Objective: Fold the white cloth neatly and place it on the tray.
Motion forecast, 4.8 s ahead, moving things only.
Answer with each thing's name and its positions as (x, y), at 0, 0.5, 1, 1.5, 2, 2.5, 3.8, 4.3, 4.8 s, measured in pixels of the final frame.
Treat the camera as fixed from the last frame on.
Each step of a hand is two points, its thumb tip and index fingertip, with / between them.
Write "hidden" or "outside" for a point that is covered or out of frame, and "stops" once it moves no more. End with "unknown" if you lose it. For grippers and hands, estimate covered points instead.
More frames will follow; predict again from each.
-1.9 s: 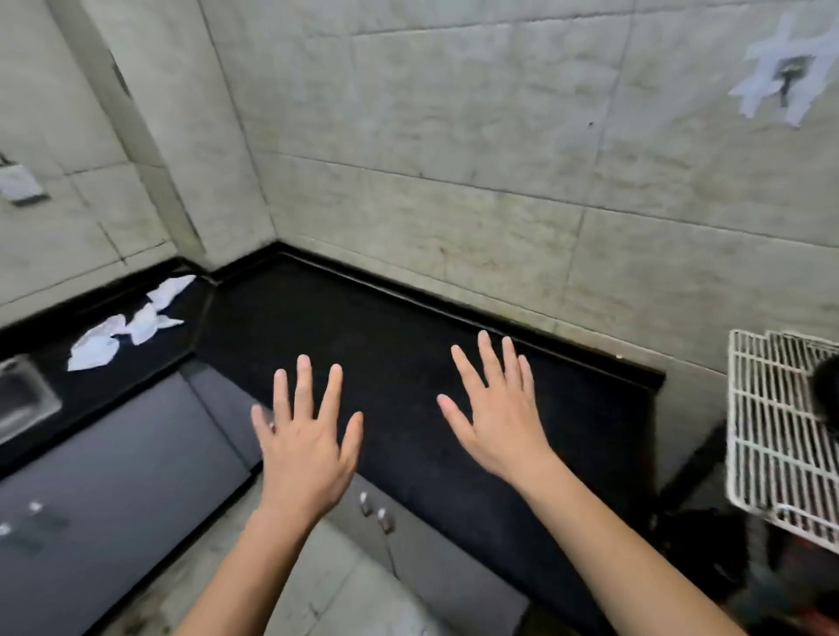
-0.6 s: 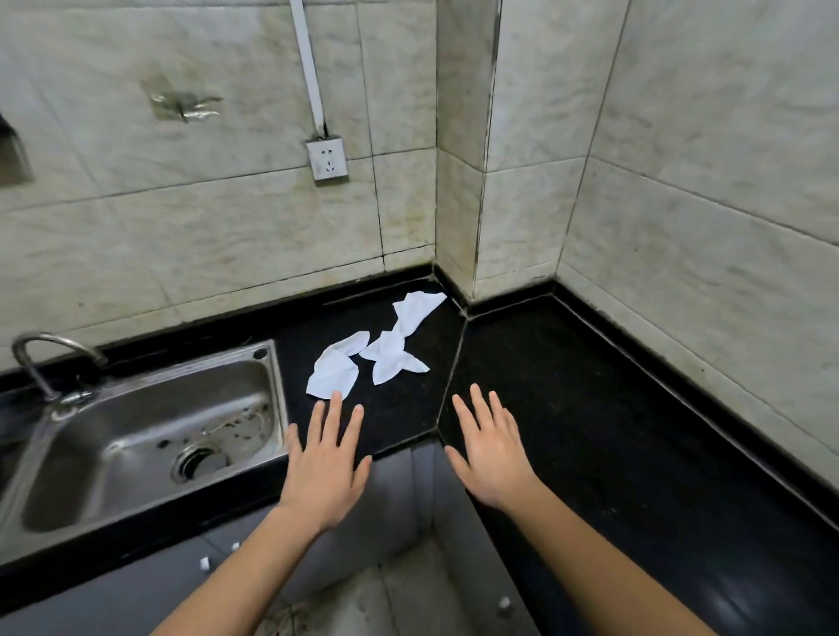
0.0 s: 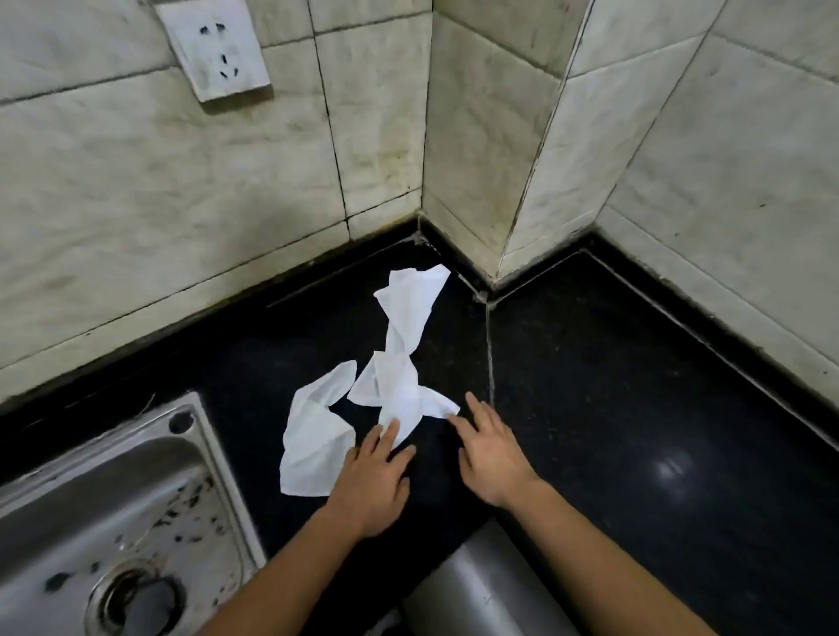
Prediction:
white square cloth: (399, 393) (412, 405) (655, 449) (817, 521) outside (662, 580) (668, 550) (650, 546) (652, 553)
left hand: (408, 476)/(412, 439) (388, 437)/(392, 436) (636, 405)/(628, 399) (789, 443)/(802, 437) (809, 434)/(823, 431) (557, 579)/(570, 579) (656, 506)/(666, 476) (647, 535)/(649, 499) (625, 541)/(611, 498)
right hand: (465, 451)/(454, 409) (468, 429)/(462, 414) (758, 447)/(735, 443) outside outside outside (736, 584)/(764, 569) (677, 566)/(715, 554) (721, 627)/outside

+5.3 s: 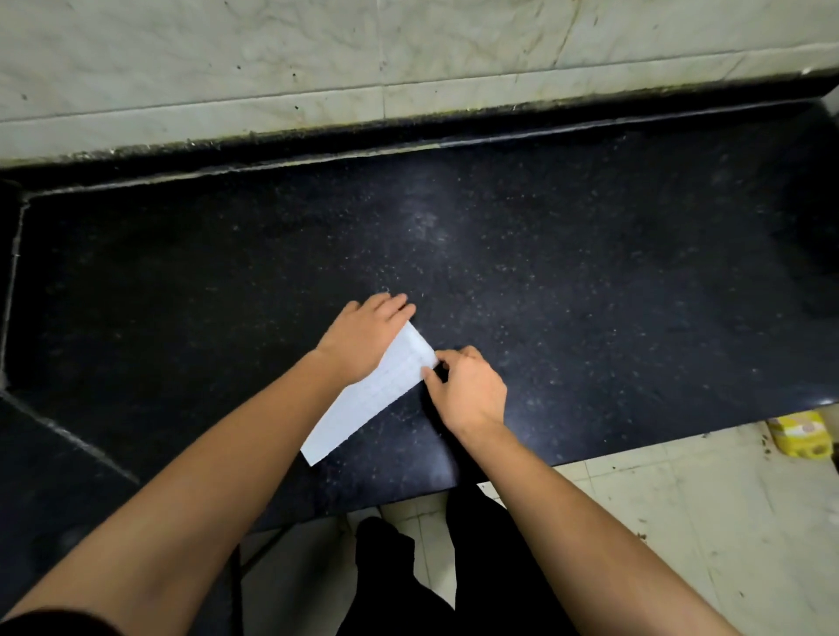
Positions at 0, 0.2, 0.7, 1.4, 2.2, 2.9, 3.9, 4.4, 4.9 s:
white square cloth: (374, 388) (369, 391) (354, 383) (332, 360) (348, 363) (355, 402) (355, 408) (352, 416) (333, 378)
left hand: (373, 334)/(409, 293) (377, 329)/(409, 304) (355, 323)/(355, 315) (285, 342)/(291, 327) (312, 306)/(314, 305) (316, 444)/(321, 431) (330, 410)/(324, 364) (314, 391)/(317, 380) (294, 393)/(304, 395)
right hand: (429, 365)/(435, 356) (428, 365)/(433, 361) (414, 341)/(415, 338) (384, 330)/(387, 322) (380, 305)/(378, 302) (397, 440)/(392, 427) (365, 418)/(390, 358) (386, 395)/(386, 379) (381, 374)/(388, 381)

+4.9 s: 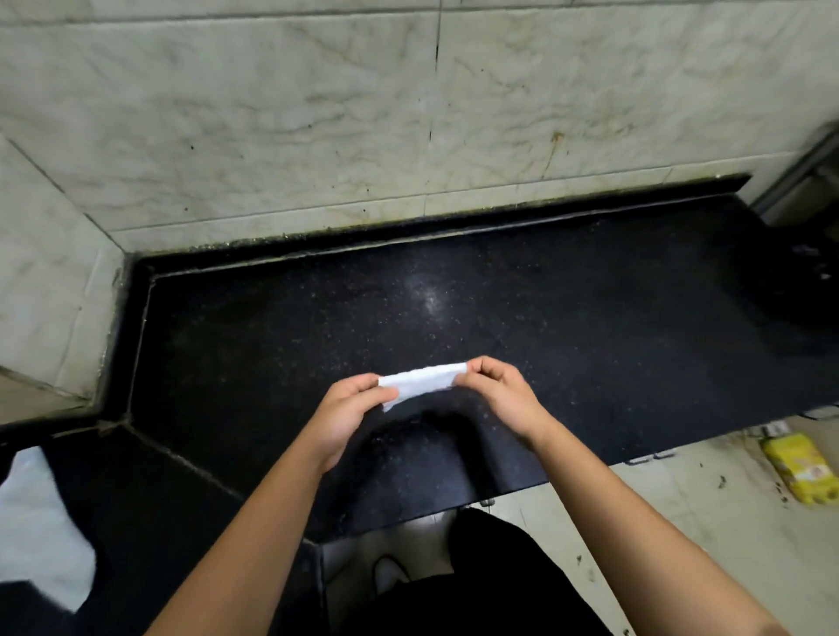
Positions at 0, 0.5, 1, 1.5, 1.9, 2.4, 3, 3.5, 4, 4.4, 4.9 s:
white square cloth: (422, 383) (498, 428) (821, 500) outside outside outside outside outside outside outside outside
left hand: (398, 392)/(401, 397) (462, 387)/(464, 399) (767, 485)/(760, 460) outside outside outside outside outside outside outside outside
right hand: (457, 380)/(462, 386) (532, 385)/(529, 396) outside outside outside outside outside outside outside outside outside

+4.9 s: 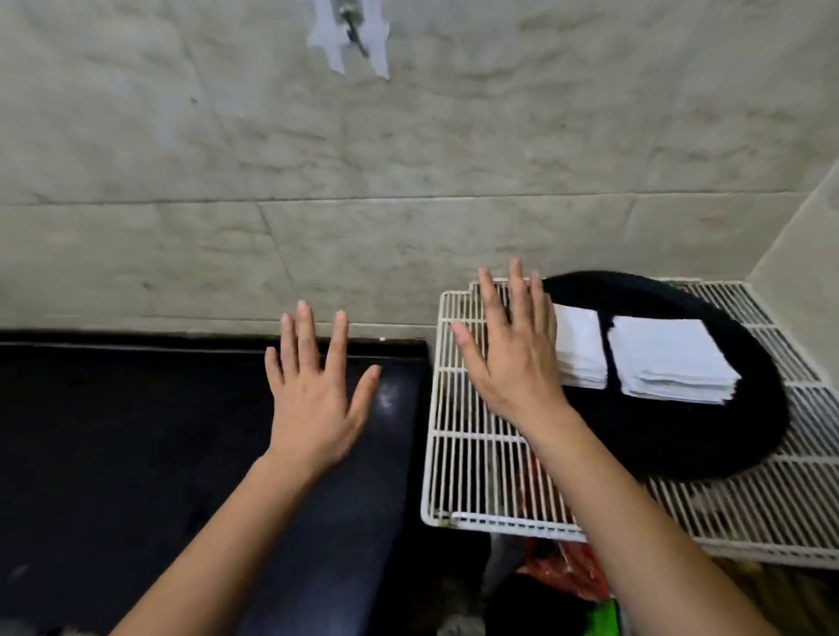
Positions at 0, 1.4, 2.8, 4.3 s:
left hand: (374, 369)/(342, 318) outside outside outside
right hand: (465, 323)/(491, 270) outside outside outside

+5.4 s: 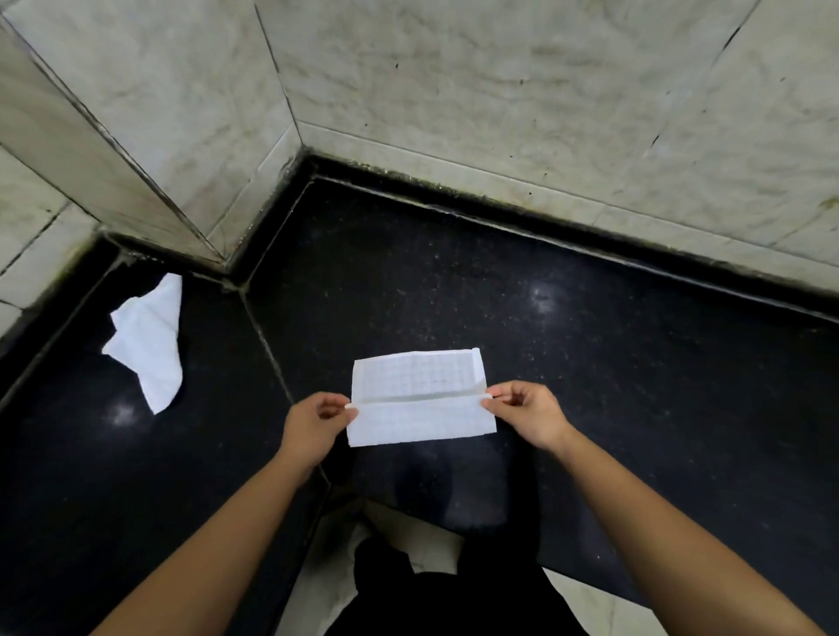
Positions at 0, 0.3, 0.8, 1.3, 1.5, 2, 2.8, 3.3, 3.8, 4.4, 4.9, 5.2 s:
white square cloth: (419, 397) (419, 386) (417, 378) (410, 380) (407, 381) (417, 380) (418, 380) (390, 379) (380, 379) (386, 385) (375, 402) (380, 403)
left hand: (355, 409)/(350, 401) (354, 372)/(350, 368) (351, 354)/(347, 350) (377, 393)/(362, 361) (377, 393)/(362, 359) (377, 394)/(362, 361) (350, 360)/(354, 362) (324, 353)/(342, 368) (321, 357)/(340, 369) (368, 402)/(364, 365) (361, 374)/(380, 338) (380, 371)/(385, 364)
right hand: (483, 402)/(486, 396) (478, 362)/(479, 361) (476, 343)/(477, 344) (401, 388)/(408, 353) (435, 380)/(450, 344) (467, 376)/(492, 354) (475, 383)/(489, 381) (419, 363)/(420, 344) (356, 407)/(357, 392) (397, 410)/(402, 396) (406, 399)/(406, 396) (415, 397)/(418, 393)

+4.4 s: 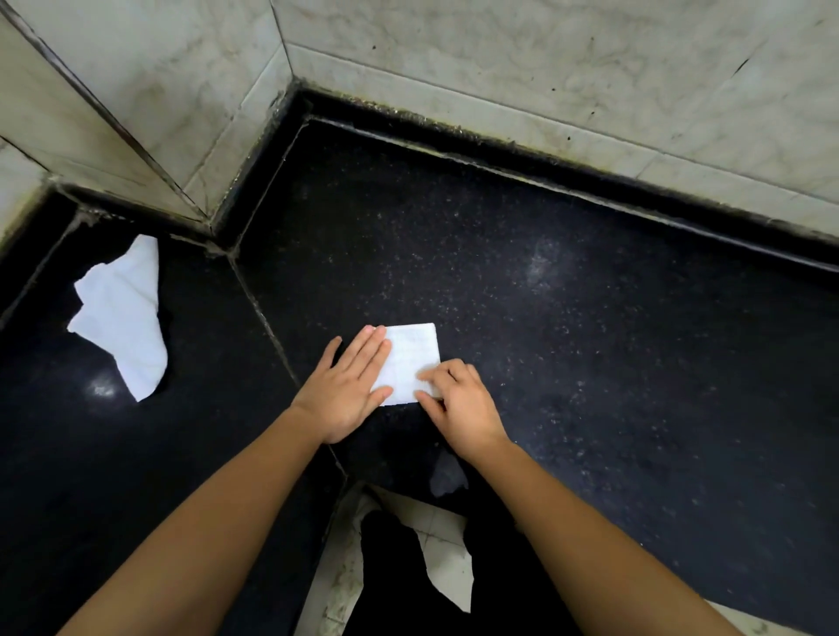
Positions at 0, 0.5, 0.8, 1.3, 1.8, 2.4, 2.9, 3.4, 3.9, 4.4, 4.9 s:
white square cloth: (405, 363) (394, 383) (401, 385) (436, 357) (444, 370) (494, 424) outside outside outside outside outside
left hand: (386, 384)/(378, 341) (377, 351)/(398, 310) (399, 348)/(404, 339) (417, 349)/(405, 350) (421, 318)/(414, 325) (459, 386)/(471, 378) outside unknown
right hand: (419, 393)/(424, 375) (429, 380)/(430, 377) (441, 379)/(445, 374) (475, 336)/(468, 344) (504, 287)/(491, 332) (572, 365)/(549, 397) outside unknown

